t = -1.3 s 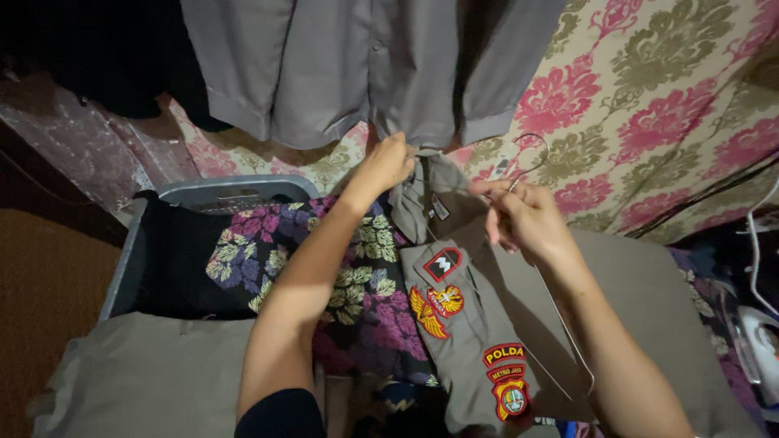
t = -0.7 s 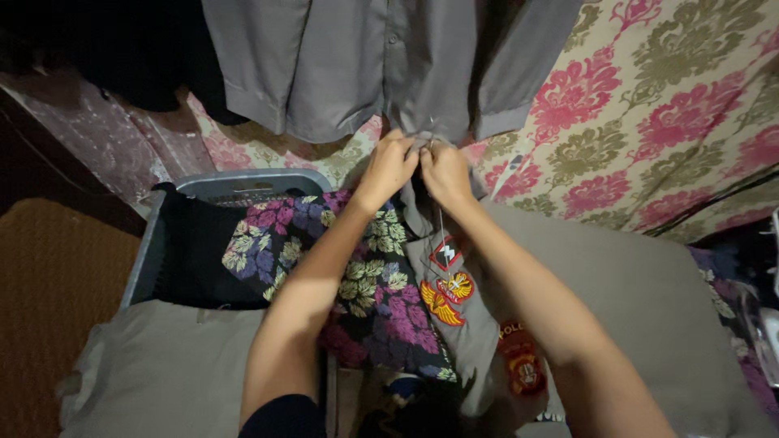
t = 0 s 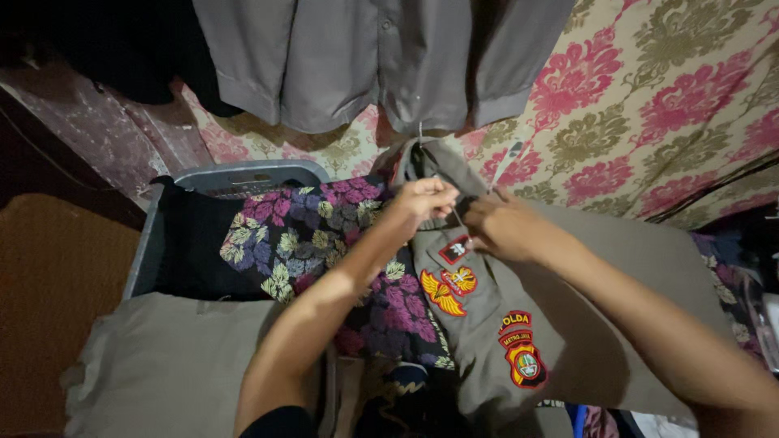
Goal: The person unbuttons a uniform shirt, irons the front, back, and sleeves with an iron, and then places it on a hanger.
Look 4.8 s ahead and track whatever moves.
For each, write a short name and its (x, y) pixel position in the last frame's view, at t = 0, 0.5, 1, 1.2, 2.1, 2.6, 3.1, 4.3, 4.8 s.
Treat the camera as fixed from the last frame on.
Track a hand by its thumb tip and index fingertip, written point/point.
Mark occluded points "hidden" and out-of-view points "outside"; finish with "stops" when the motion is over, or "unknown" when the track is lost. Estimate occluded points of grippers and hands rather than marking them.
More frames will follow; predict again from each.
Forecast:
gray-brown police uniform shirt: (517, 298) (528, 304) (534, 312) (529, 320) (513, 289) (660, 174) (649, 109) outside (518, 64)
thin wire hanger: (446, 201) (470, 197) (461, 194) (464, 195) (532, 156) outside outside hidden outside
left hand: (453, 194)/(453, 196) (480, 186)/(478, 188) (479, 213)/(478, 213) (482, 227)/(480, 226) (458, 120)/(471, 101) outside outside unknown
right hand: (473, 249)/(474, 230) (506, 268)/(510, 251) (518, 265)/(529, 251) (510, 232)/(512, 225) (598, 106)/(591, 124) outside unknown

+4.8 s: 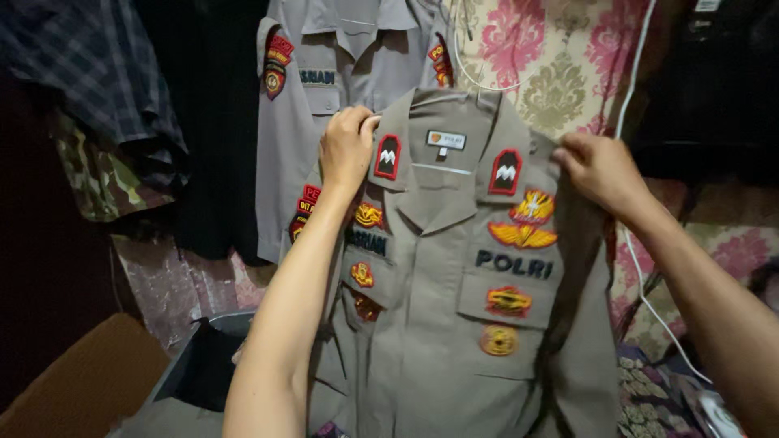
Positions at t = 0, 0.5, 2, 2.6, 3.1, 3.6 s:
gray-brown police uniform shirt: (438, 280) (442, 259) (411, 176) (406, 174) (383, 203) (366, 243)
thin wire hanger: (450, 122) (458, 92) outside outside hidden hidden
left hand: (374, 115)/(367, 116) (347, 87)/(345, 83) outside (295, 54)/(273, 34) (249, 175)/(218, 156) (352, 333)/(343, 297)
right hand: (561, 152)/(560, 151) (604, 99)/(594, 87) (552, 1)/outside (563, 68)/(571, 52) (515, 216)/(527, 205) (439, 347)/(427, 324)

